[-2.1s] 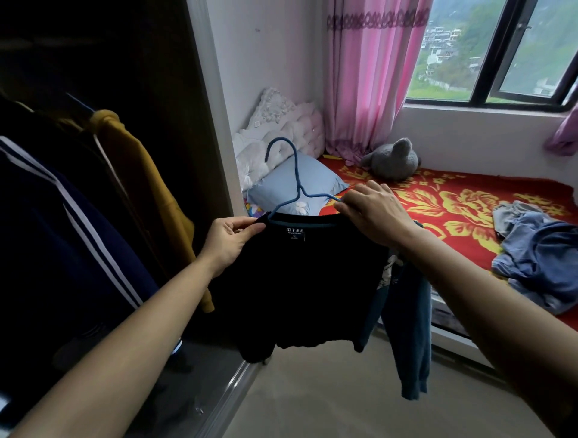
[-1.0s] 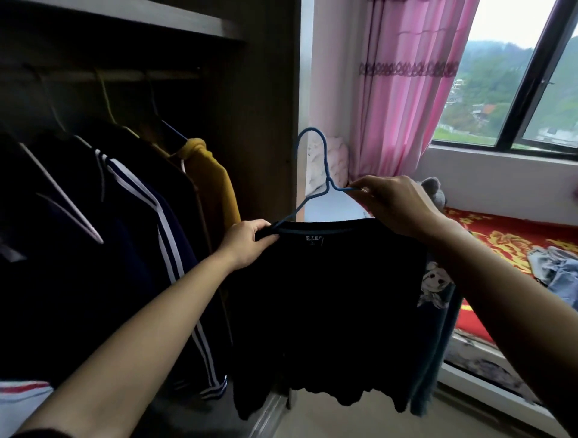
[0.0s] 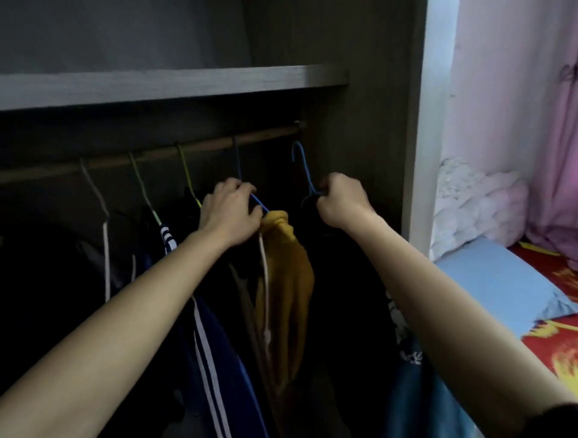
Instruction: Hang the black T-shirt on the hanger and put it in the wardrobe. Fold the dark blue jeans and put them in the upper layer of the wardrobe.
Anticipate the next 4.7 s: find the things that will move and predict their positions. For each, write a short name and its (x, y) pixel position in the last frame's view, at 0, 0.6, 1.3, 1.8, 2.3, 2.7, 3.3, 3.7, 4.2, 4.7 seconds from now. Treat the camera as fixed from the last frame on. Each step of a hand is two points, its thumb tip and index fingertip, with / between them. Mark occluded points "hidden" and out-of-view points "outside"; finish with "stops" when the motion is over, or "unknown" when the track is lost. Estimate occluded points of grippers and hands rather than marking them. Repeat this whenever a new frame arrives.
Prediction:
black T-shirt with teal sleeves: (366, 321) (329, 295) (321, 329) (286, 392) (286, 392) hidden hidden hidden hidden hidden
blue wire hanger: (312, 188) (264, 171) (253, 182) (253, 182) (253, 182) hidden hidden hidden hidden hidden
left hand: (260, 205)/(252, 187) (210, 198)/(192, 144) (205, 224)/(194, 182) (215, 391)/(203, 341) outside/(400, 403) outside outside unknown
right hand: (321, 198)/(319, 189) (279, 187)/(269, 174) (272, 243)/(299, 188) (294, 415)/(317, 355) outside unknown

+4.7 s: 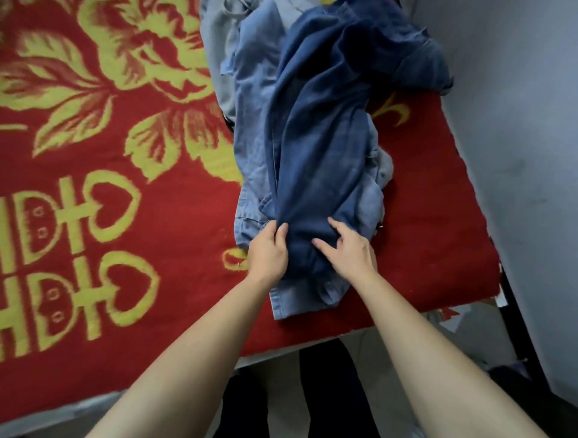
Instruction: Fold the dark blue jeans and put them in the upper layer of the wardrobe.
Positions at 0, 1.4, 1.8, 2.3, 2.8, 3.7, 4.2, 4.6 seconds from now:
dark blue jeans: (321, 135) (278, 161) (287, 146) (246, 195) (133, 284) outside outside outside
left hand: (282, 225)/(285, 239) (259, 178)/(245, 146) (287, 171)/(281, 150) (208, 156)/(231, 169) (0, 274)/(20, 255) unknown
right hand: (314, 238)/(328, 218) (363, 133)/(403, 142) (350, 116)/(381, 130) (265, 199)/(290, 176) outside/(114, 394) unknown

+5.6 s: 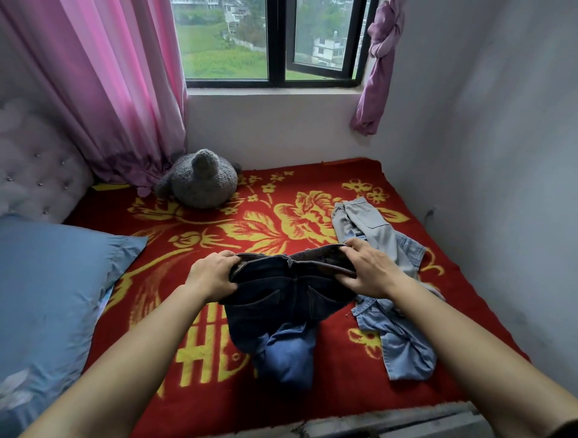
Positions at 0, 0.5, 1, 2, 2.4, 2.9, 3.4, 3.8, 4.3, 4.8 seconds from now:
dark blue jeans: (282, 312) (285, 311) (283, 309) (295, 320) (294, 184) (305, 25) (295, 267) (294, 309) (294, 336) (296, 348)
left hand: (241, 282)/(241, 258) (265, 274)/(232, 274) (223, 269)/(230, 255) (250, 340)/(249, 345) (229, 116)/(232, 113) outside (248, 306)/(257, 296) (245, 384)/(250, 380) (263, 431)/(257, 418) (292, 413)/(297, 413)
right hand: (338, 273)/(341, 244) (354, 258)/(353, 252) (336, 271)/(341, 249) (347, 323)/(349, 330) (340, 112)/(328, 106) outside (352, 293)/(340, 283) (359, 379)/(349, 368) (344, 429)/(347, 406) (354, 427)/(353, 421)

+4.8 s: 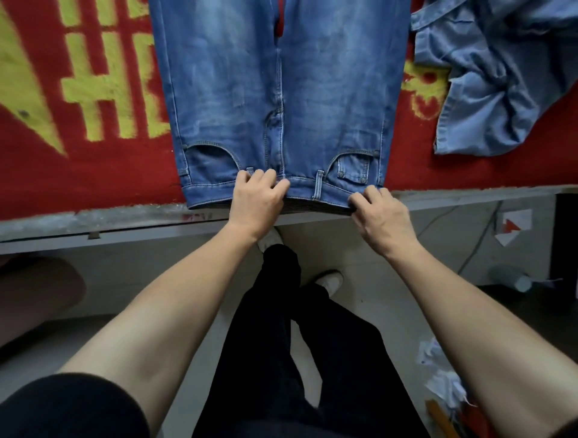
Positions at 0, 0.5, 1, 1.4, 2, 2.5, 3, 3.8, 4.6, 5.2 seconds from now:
dark blue jeans: (280, 90) (281, 84) (285, 83) (286, 20) (209, 54) (210, 45) outside outside outside outside
left hand: (266, 192)/(274, 192) (315, 182)/(305, 182) (381, 171)/(365, 167) (349, 157)/(332, 152) (171, 164)/(168, 159) (173, 154)/(170, 148) outside outside outside outside
right hand: (358, 211)/(359, 204) (395, 132)/(390, 124) (389, 72)/(388, 74) (357, 25)/(353, 33) (159, 39)/(172, 50) (171, 42)/(180, 39) outside outside outside outside

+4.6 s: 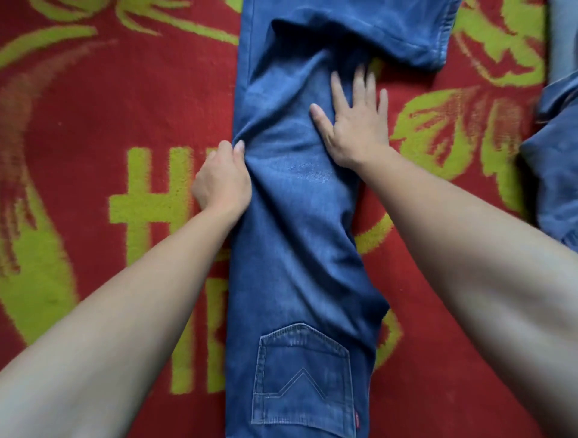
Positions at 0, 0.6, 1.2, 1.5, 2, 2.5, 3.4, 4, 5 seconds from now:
dark blue jeans: (298, 199) (300, 157) (299, 193) (299, 193) (299, 193) (299, 193) (329, 410) outside (321, 354)
left hand: (237, 141)/(227, 157) (276, 64)/(233, 35) (258, 63)/(230, 34) (255, 60)/(227, 31) (246, 50)/(225, 28) (253, 248)/(226, 219) outside outside outside/(307, 414)
right hand: (317, 109)/(339, 76) (336, 61)/(341, 40) outside outside (301, 70)/(308, 38) (332, 284)/(343, 248) outside outside outside/(354, 426)

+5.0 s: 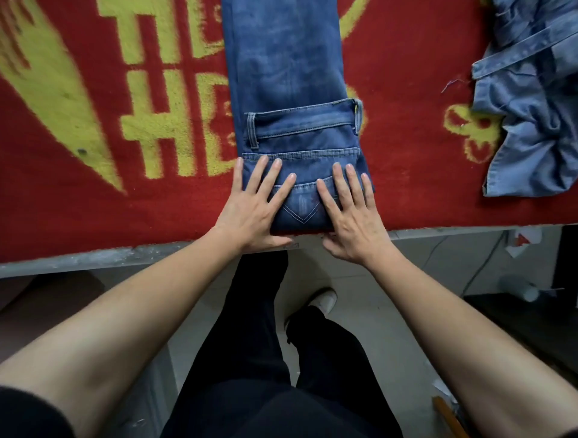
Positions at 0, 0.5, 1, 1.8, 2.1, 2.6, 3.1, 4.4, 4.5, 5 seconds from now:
dark blue jeans: (296, 122) (299, 118) (320, 139) (295, 78) (298, 68) (298, 80) (305, 26) (310, 118) (309, 118) outside
left hand: (290, 236)/(287, 173) (271, 227)/(284, 175) (280, 255)/(278, 220) (246, 56)/(235, 70) (238, 34)/(227, 34) outside outside (285, 97)/(259, 70) (284, 99)/(258, 78) outside
right hand: (330, 233)/(324, 179) (340, 224)/(322, 173) (380, 257)/(367, 203) (327, 64)/(351, 31) (340, 6)/outside outside outside (323, 90)/(326, 61) (324, 94)/(332, 66) outside

